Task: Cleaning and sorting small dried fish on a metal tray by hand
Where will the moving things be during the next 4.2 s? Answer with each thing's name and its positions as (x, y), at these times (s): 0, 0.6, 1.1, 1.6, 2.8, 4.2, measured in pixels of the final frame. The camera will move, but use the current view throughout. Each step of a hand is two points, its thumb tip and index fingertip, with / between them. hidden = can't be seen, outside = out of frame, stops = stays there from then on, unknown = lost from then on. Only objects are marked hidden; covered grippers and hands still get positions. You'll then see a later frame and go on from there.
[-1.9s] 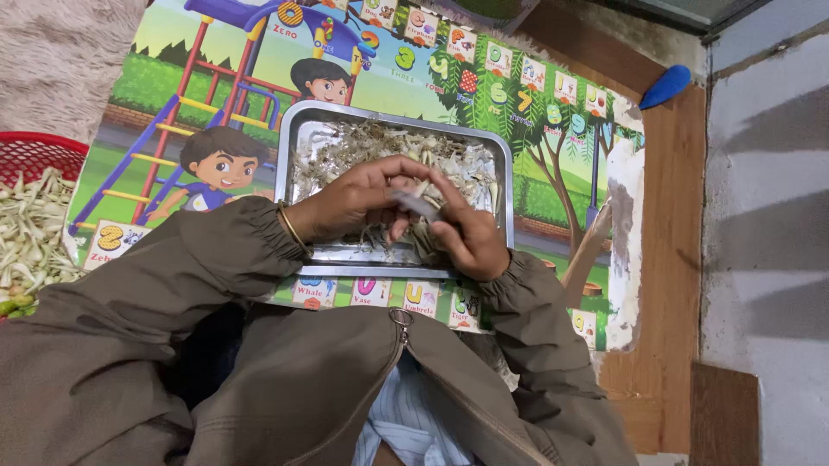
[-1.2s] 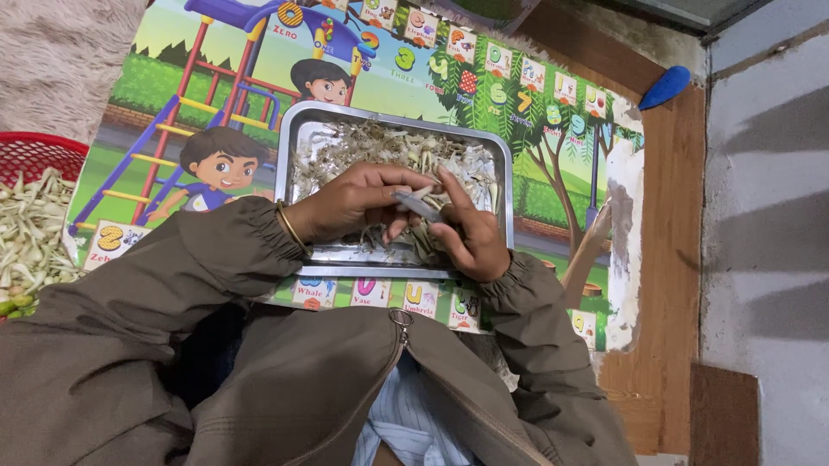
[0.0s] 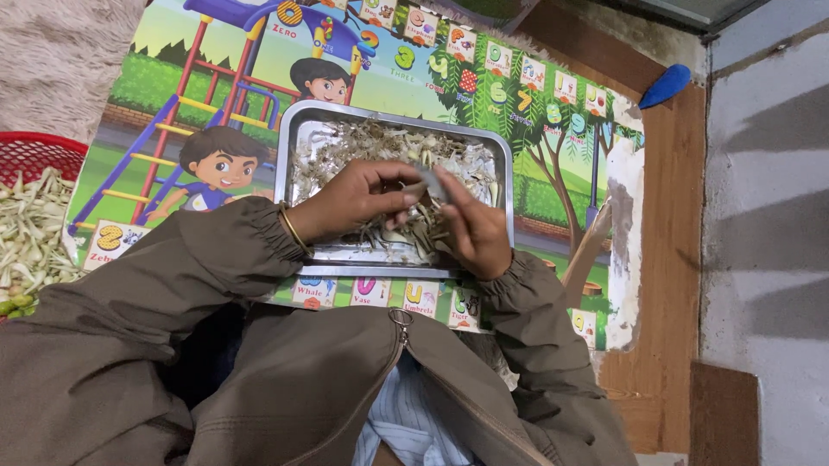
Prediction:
small knife with grey blade: (437, 189) (419, 202) (439, 181) (440, 193) (437, 191) (427, 202)
left hand: (411, 200)/(428, 177) (406, 199)/(423, 157) (413, 203)/(427, 176) (410, 184)/(429, 171) (418, 192)/(441, 178) (412, 190)/(430, 180)
right hand: (447, 209)/(445, 174) (427, 219)/(435, 170) (452, 207)/(444, 172) (453, 215)/(460, 167) (449, 212)/(442, 170) (440, 222)/(440, 176)

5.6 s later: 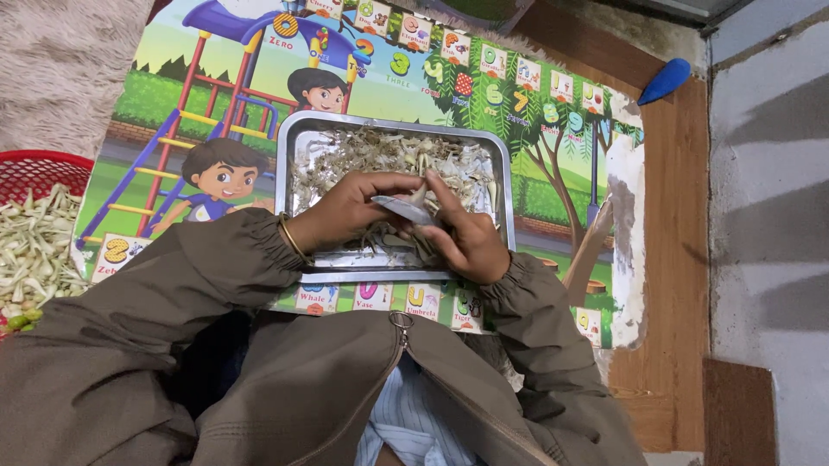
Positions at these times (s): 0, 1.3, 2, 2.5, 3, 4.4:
small knife with grey blade: (413, 214) (415, 212) (416, 210) (427, 192) (444, 186) (409, 206)
left hand: (405, 202)/(428, 177) (391, 197)/(422, 187) (397, 200)/(425, 185) (410, 212)/(428, 187) (411, 212)/(422, 179) (410, 211)/(410, 182)
right hand: (422, 231)/(427, 173) (431, 227)/(429, 178) (434, 227)/(435, 178) (440, 212)/(430, 177) (455, 209)/(445, 171) (420, 224)/(415, 180)

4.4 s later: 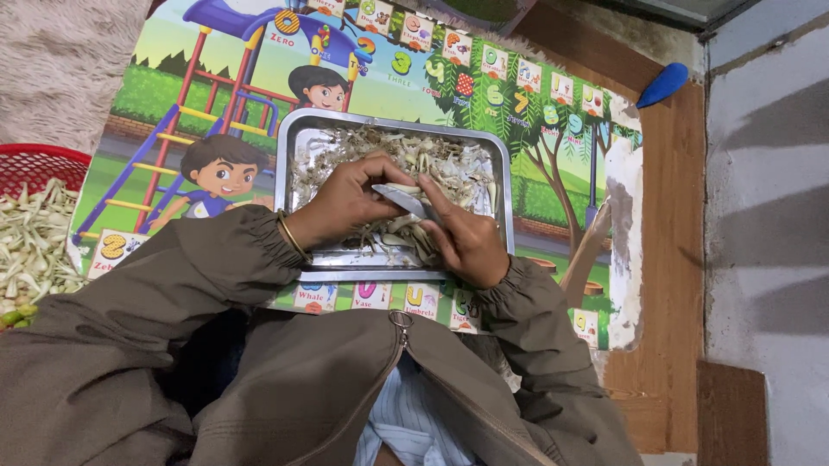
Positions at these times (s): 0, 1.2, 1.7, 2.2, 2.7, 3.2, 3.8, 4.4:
small knife with grey blade: (412, 206) (430, 182) (426, 197) (433, 189) (435, 194) (418, 209) (434, 186) (417, 205)
left hand: (413, 211)/(413, 182) (411, 208)/(425, 184) (405, 194)/(422, 178) (406, 203)/(422, 179) (406, 204)/(424, 183) (410, 213)/(425, 189) stops
right hand: (422, 224)/(418, 180) (441, 206)/(433, 170) (437, 216)/(443, 172) (445, 210)/(445, 172) (447, 217)/(446, 177) (428, 224)/(444, 171) (442, 207)/(438, 166) (426, 222)/(436, 173)

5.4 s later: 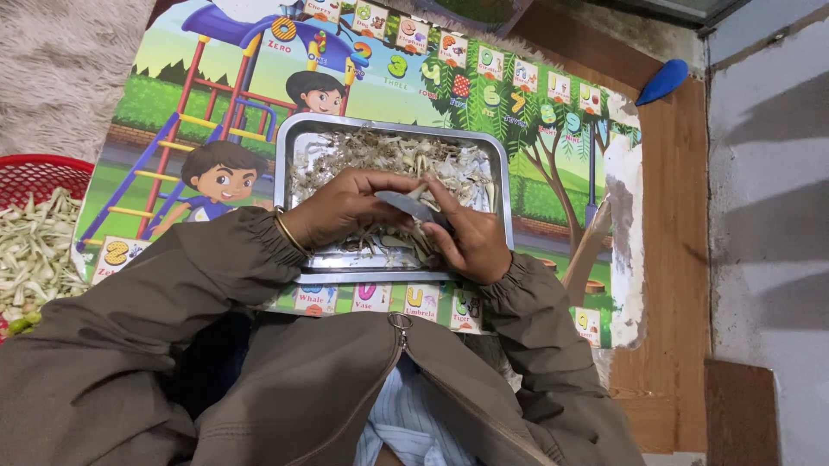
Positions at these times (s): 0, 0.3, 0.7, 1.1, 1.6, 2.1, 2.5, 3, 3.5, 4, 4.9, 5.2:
small knife with grey blade: (416, 208) (431, 189) (415, 196) (416, 196) (428, 191) (420, 201) (413, 209) (443, 191) (434, 201) (418, 210) (414, 201) (412, 211)
small pale tapered piece (fish or bulb): (414, 193) (411, 202) (393, 198) (392, 197) (403, 199) (401, 200) (408, 196) (413, 195) (409, 200) (418, 193) (411, 190) (409, 193)
left hand: (407, 211)/(427, 185) (402, 207)/(422, 195) (404, 213)/(409, 186) (408, 215)/(414, 192) (406, 212)/(409, 186) (405, 210)/(410, 188) (407, 214)/(415, 189) (405, 199)/(419, 187) (404, 204)/(416, 192) (403, 202)/(419, 188) (405, 211)/(412, 181) (406, 213)/(417, 179)
right hand: (428, 226)/(429, 180) (443, 214)/(437, 177) (428, 218)/(422, 186) (427, 217)/(423, 180) (437, 213)/(431, 176) (436, 221)/(439, 185) (425, 225)/(426, 180) (450, 213)/(453, 173) (443, 220)/(455, 170) (431, 226)/(445, 174) (431, 221)/(432, 178) (424, 228)/(432, 178)

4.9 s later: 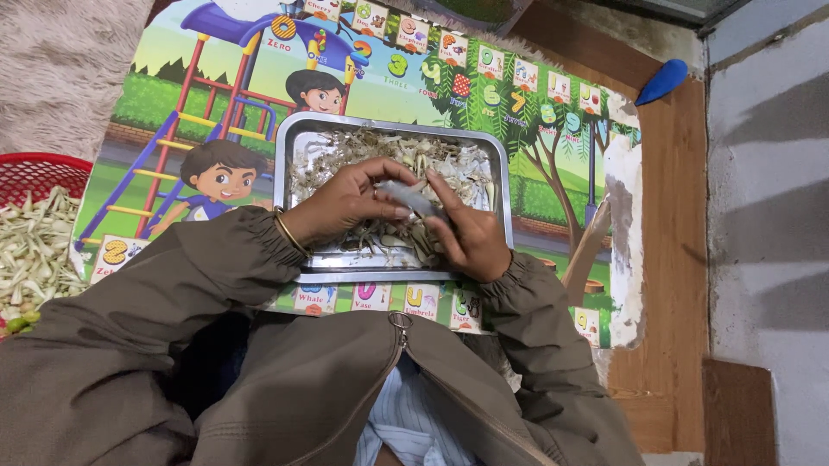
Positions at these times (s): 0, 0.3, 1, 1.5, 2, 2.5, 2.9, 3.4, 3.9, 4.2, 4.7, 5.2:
small knife with grey blade: (414, 201) (412, 210) (415, 200) (413, 194) (431, 184) (424, 186) (431, 200) (415, 205) (427, 191) (414, 201) (438, 182) (437, 184)
left hand: (406, 211)/(412, 180) (407, 212)/(417, 179) (405, 210)/(416, 174) (405, 206)/(414, 175) (405, 203)/(418, 179) (402, 196)/(419, 194) (399, 188)/(418, 188) (398, 198)/(419, 180) (406, 208)/(424, 188) (404, 210)/(421, 187) (410, 209)/(424, 188) (410, 210)/(425, 187)
right hand: (431, 220)/(433, 177) (424, 227)/(433, 177) (428, 220)/(424, 179) (428, 214)/(421, 176) (446, 212)/(442, 178) (440, 210)/(432, 176) (441, 218)/(455, 176) (427, 222)/(430, 174) (438, 213)/(431, 177) (429, 220)/(425, 183) (449, 208)/(444, 174) (450, 209)/(449, 172)

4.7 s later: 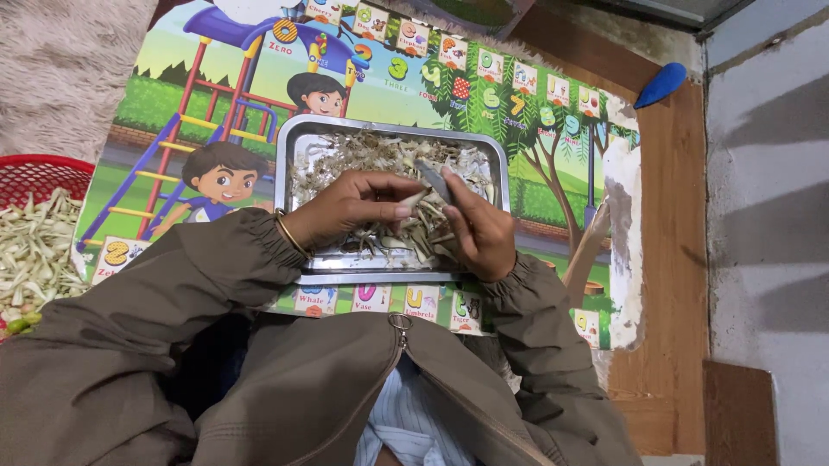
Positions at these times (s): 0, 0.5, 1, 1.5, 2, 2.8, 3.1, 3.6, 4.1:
small knife with grey blade: (438, 184) (436, 185) (419, 206) (418, 204) (415, 210) (425, 190) (413, 209) (439, 189) (423, 201)
left hand: (410, 210)/(424, 189) (411, 211)/(425, 188) (404, 208)/(421, 188) (406, 207)/(421, 192) (403, 206)/(421, 189) (403, 205)/(418, 189) (399, 199)/(418, 185) (399, 195)/(421, 184) (400, 192)/(423, 184)
right hand: (449, 209)/(444, 176) (449, 211)/(449, 174) (432, 225)/(438, 178) (435, 224)/(435, 179) (431, 226)/(433, 182) (438, 212)/(428, 175) (432, 226)/(434, 177) (452, 212)/(453, 166) (437, 221)/(448, 168)

